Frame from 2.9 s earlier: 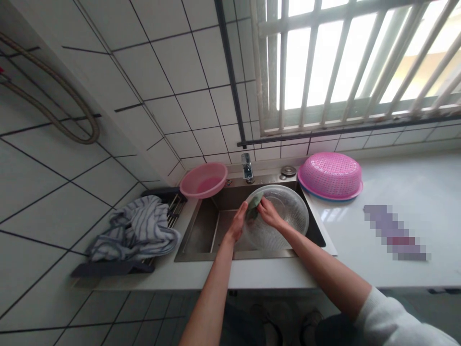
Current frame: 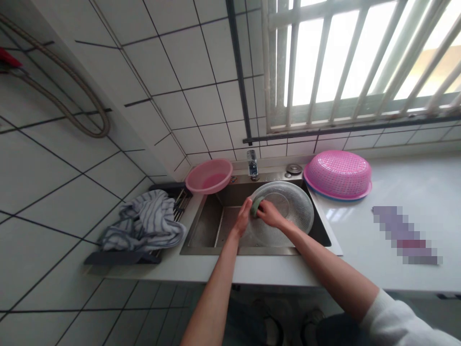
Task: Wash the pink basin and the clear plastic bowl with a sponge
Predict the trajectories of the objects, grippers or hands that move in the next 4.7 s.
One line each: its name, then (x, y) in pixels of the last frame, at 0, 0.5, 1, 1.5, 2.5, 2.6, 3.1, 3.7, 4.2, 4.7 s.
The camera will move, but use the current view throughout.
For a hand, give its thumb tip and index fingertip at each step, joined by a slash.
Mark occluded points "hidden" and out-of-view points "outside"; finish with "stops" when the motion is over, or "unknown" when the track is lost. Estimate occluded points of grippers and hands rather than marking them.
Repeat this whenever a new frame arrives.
green sponge: (255, 208) (251, 217) (254, 212) (251, 212) (255, 208) (256, 206) (249, 218) (256, 206) (251, 212) (250, 218)
right hand: (257, 209)/(255, 212) (253, 216)/(253, 219) (255, 213)/(254, 215) (252, 215)/(251, 218) (255, 209)/(254, 211) (255, 209)/(254, 211) (252, 216)/(255, 220) (255, 207)/(255, 211) (252, 213)/(253, 217) (251, 218)/(251, 222)

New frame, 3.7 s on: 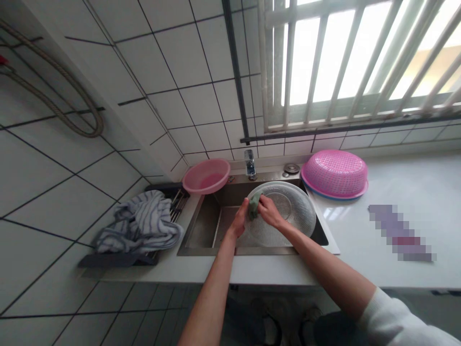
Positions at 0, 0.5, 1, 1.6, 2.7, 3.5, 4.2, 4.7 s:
green sponge: (254, 206) (249, 212) (248, 218) (253, 206) (254, 207) (250, 219) (252, 207) (248, 221)
right hand: (253, 206)/(254, 211) (250, 213)/(251, 217) (249, 218)/(250, 222) (252, 207)/(251, 210) (256, 207)/(253, 209) (251, 218)/(250, 221) (252, 209)/(250, 212) (250, 217)/(251, 220)

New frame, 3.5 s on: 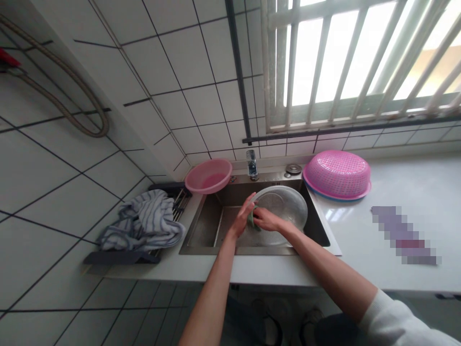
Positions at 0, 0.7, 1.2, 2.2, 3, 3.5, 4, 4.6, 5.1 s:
green sponge: (251, 219) (253, 207) (249, 221) (257, 204) (254, 208) (260, 202) (258, 203) (254, 212) (253, 220)
right hand: (252, 218)/(251, 221) (253, 209)/(251, 212) (251, 217)/(252, 220) (258, 204)/(256, 206) (256, 206)/(255, 209) (260, 200)/(258, 203) (257, 204)/(256, 207) (255, 209)/(254, 212) (254, 215)/(252, 216)

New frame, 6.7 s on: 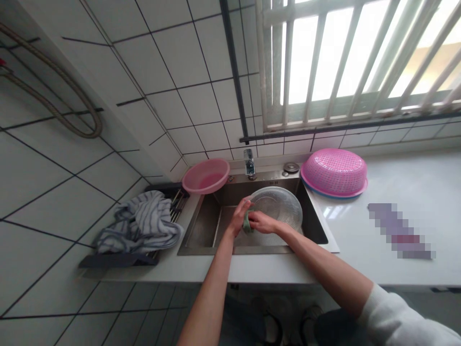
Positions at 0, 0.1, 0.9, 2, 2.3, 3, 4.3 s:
green sponge: (246, 222) (251, 210) (251, 213) (249, 218) (254, 210) (258, 202) (253, 206)
right hand: (249, 219)/(248, 221) (253, 207)/(251, 210) (254, 208)/(253, 211) (251, 216)/(250, 220) (254, 208)/(253, 212) (259, 198)/(257, 201) (254, 206)/(251, 208)

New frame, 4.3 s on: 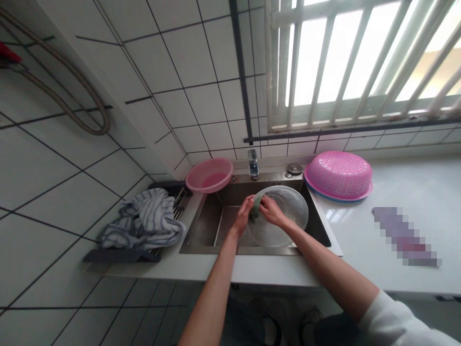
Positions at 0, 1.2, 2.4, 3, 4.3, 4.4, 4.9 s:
clear plastic bowl: (278, 215) (277, 208) (276, 215) (277, 212) (259, 208) (254, 205) (262, 218)
green sponge: (256, 207) (251, 216) (261, 200) (259, 208) (263, 194) stops
left hand: (252, 200)/(256, 196) (251, 204)/(252, 197) (257, 203)/(257, 197) (255, 202)/(255, 195) (247, 200)/(243, 192) (245, 200)/(240, 192) (251, 205)/(252, 200)
right hand: (256, 206)/(253, 208) (252, 214)/(250, 217) (262, 204)/(258, 204) (259, 206)/(259, 206) (263, 201)/(264, 202) (262, 202)/(262, 201) (264, 199)/(262, 198)

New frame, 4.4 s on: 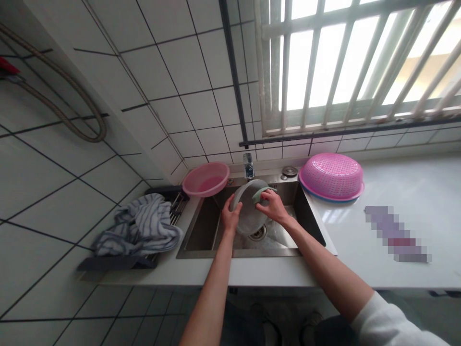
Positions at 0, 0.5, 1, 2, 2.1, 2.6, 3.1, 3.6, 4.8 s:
clear plastic bowl: (251, 208) (259, 221) (260, 223) stops
green sponge: (259, 196) (257, 197) (259, 200) (266, 206) (262, 206) (258, 207) stops
left hand: (242, 203)/(237, 195) (248, 208)/(249, 203) (247, 204)/(247, 200) (252, 203)/(255, 199) (254, 203)/(257, 201) (251, 204)/(254, 202) (251, 203)/(254, 202) (246, 202)/(248, 199) (248, 203)/(251, 201)

